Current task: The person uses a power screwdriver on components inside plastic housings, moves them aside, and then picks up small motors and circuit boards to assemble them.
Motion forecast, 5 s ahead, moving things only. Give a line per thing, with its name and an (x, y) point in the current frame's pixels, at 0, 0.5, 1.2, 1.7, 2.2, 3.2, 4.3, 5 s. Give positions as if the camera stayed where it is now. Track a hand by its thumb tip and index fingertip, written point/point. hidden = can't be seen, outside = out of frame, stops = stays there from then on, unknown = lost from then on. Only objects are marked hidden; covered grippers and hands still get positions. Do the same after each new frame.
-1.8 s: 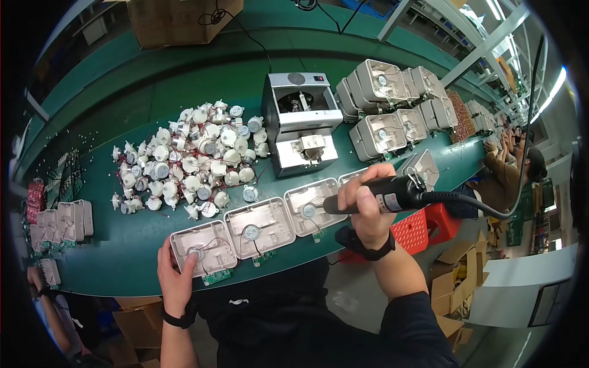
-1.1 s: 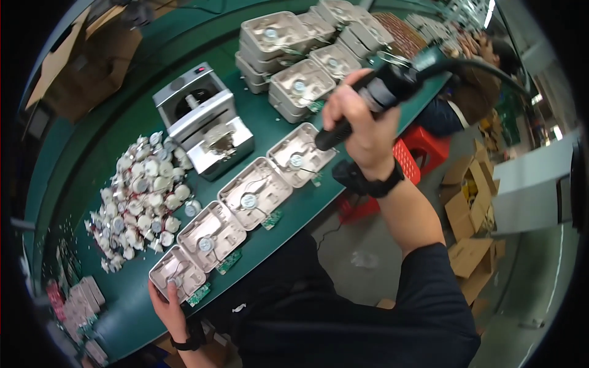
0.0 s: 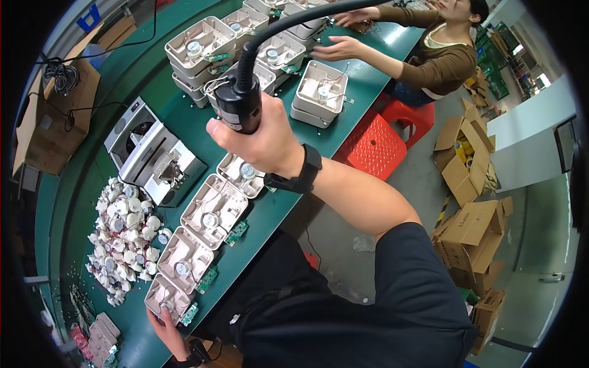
black power screwdriver: (239, 103) (230, 108) (151, 84) (156, 175) (176, 220) (151, 158) (174, 237) (179, 239)
plastic housing with motor: (168, 300) (171, 299) (177, 298) (179, 294) (180, 293) (193, 276) stops
right hand: (214, 126)/(230, 123) (208, 129)/(224, 124) (121, 114)/(128, 93) (137, 198)/(145, 169) (163, 238)/(168, 202) (129, 154)/(133, 142) (160, 255)/(167, 216) (167, 259)/(168, 227)

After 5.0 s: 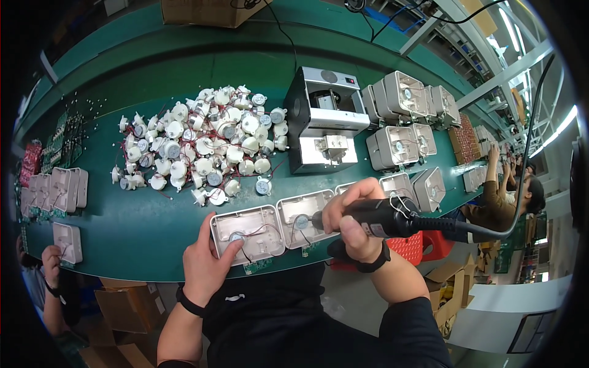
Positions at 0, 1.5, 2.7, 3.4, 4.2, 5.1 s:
black power screwdriver: (373, 218) (354, 213) (399, 239) (343, 230) (402, 132) (305, 240)
plastic housing with motor: (248, 236) (253, 231) (282, 229) (278, 230) (283, 230) (271, 230)
left hand: (239, 245)/(213, 216) (245, 242)/(218, 211) (273, 242)/(246, 210) (274, 239)/(248, 210) stops
right hand: (338, 222)/(350, 198) (316, 218)/(329, 194) (373, 252)/(377, 214) (293, 234)/(309, 210) (394, 114)/(394, 106) (261, 250)/(274, 219)

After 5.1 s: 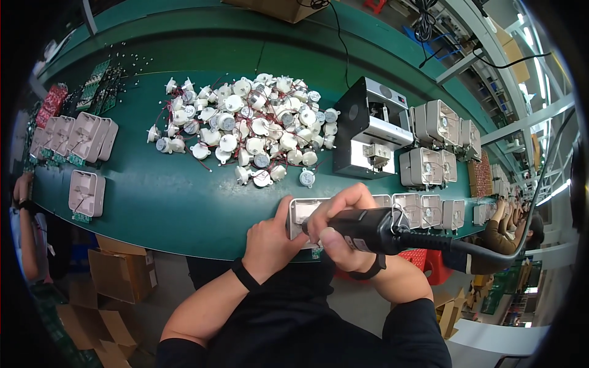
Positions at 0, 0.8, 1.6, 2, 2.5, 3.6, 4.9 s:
black power screwdriver: (359, 230) (359, 235) (364, 226) (404, 227) (176, 235) (194, 267) (255, 183)
plastic housing with motor: (308, 221) hidden (308, 222) (319, 223) (319, 223) (298, 201) (416, 213)
plastic housing with motor: (368, 216) (368, 216) (368, 216) (368, 216) (368, 216) (369, 206) (447, 213)
right hand: (317, 234)/(333, 207) (319, 239)/(335, 212) (328, 227)/(344, 199) (473, 187)/(426, 167) (353, 240)/(361, 232) (339, 208)/(339, 204) (360, 235)/(376, 220)

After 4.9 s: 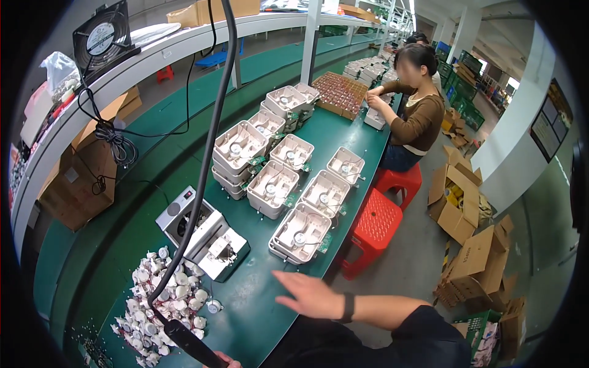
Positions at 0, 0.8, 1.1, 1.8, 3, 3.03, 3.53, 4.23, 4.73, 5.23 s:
black power screwdriver: (193, 345) (213, 340) (225, 341) (224, 343) (266, 291) (271, 287) (280, 261) (290, 260) (273, 276) (269, 278)
plastic housing with motor: (301, 230) (329, 178) (336, 161) (319, 195) stops
plastic housing with motor: (325, 193) (347, 149) (355, 138) (350, 153) stops
plastic housing with motor: (293, 252) (321, 197) (328, 177) hidden hidden hidden hidden hidden hidden hidden
stack of plastic housings: (345, 167) (359, 134) (367, 124) hidden hidden hidden hidden hidden hidden hidden
plastic housing with circuit board: outside outside outside outside (226, 339) (231, 334) (259, 295) stops
plastic housing with circuit board: hidden hidden hidden outside outside outside outside outside outside (218, 351)
left hand: (237, 362)/(225, 358) (257, 357)/(246, 356) (268, 359)/(259, 358) (259, 367)/(247, 356) (242, 355)/(202, 351) (248, 351)/(207, 347) outside outside outside outside
right hand: (282, 296)/(278, 276) (315, 230)/(316, 204) (322, 209)/(322, 184) (212, 356)/(198, 340) (252, 283)/(251, 268) (255, 280)/(254, 265) (268, 246)/(268, 233) (281, 242)/(280, 231) (264, 267)/(264, 252) (255, 275)/(254, 258)

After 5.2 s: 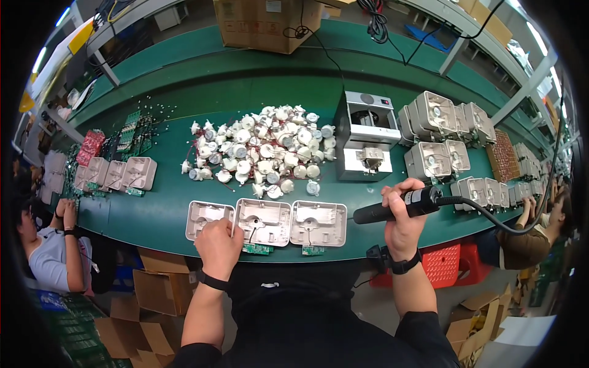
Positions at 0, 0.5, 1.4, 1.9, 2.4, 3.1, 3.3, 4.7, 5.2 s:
black power screwdriver: (398, 207) (423, 199) (427, 200) (432, 202) (434, 196) (398, 169) (398, 170) (401, 164) (401, 164)
plastic housing with circuit board: (263, 222) (304, 220) stops
plastic housing with circuit board: (210, 220) (246, 221) (247, 226) stops
plastic housing with circuit board: (139, 173) (139, 173) (170, 204) (192, 218) (197, 222) stops
plastic housing with circuit board: (115, 175) (115, 175) (135, 196) (154, 215) (160, 209) (157, 218) (159, 223) stops
small white wired motor: hidden hidden hidden hidden hidden hidden hidden (301, 118) (308, 155)
small white wired motor: hidden hidden hidden hidden hidden hidden hidden (224, 213) (303, 186)
small white wired motor: hidden hidden hidden hidden hidden hidden hidden (214, 228) (299, 201)
left hand: (235, 227)/(229, 232) (266, 224)/(255, 225) (187, 220)/(181, 223) (217, 233)/(214, 234) (173, 223)/(164, 221) (183, 213)/(176, 201) (217, 176)/(214, 156) (212, 193)/(231, 189) (288, 163)/(308, 164)
right hand: (392, 195)/(404, 183) (427, 182)/(436, 176) (434, 183)/(442, 180) (437, 186)/(444, 179) (437, 175)/(442, 172) (407, 142)/(406, 143) (404, 148)/(410, 145) (299, 132)/(296, 115) (306, 162)/(304, 141)

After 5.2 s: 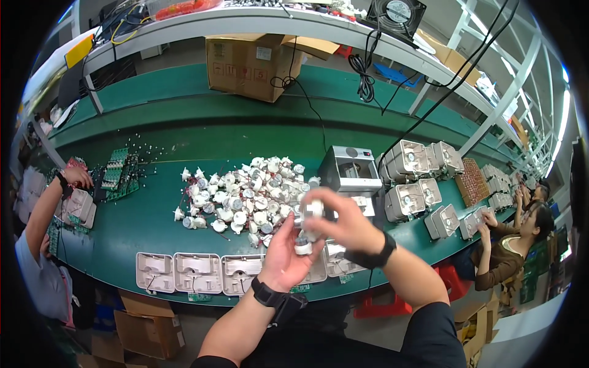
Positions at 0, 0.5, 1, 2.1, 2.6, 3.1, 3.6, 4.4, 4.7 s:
small white wired motor: (313, 209) (327, 260) (346, 272) (348, 289) (346, 263) (343, 259) stops
small white wired motor: (306, 236) (319, 262) (331, 287) (326, 308) (315, 307) (318, 303) (305, 301) (302, 275) (295, 269)
small white wired motor: (303, 248) (311, 273) (320, 295) (316, 313) (307, 315) (297, 316) (281, 308) (257, 293) (252, 301)
left hand: (291, 215)/(309, 216) (308, 256)/(318, 261) (329, 266)/(346, 270) (328, 286)/(343, 290) (314, 286)/(326, 299) (311, 295)/(318, 298) (310, 308)/(301, 293) (277, 299)/(266, 282) (258, 306)/(258, 291)
right hand: (311, 215)/(308, 196) (321, 266)/(314, 255) (348, 267)/(339, 262) (358, 291)/(356, 277) (353, 271)/(354, 258) (348, 264)/(344, 255) (309, 306)/(302, 291) (304, 286)/(304, 270) (299, 277)/(298, 266)

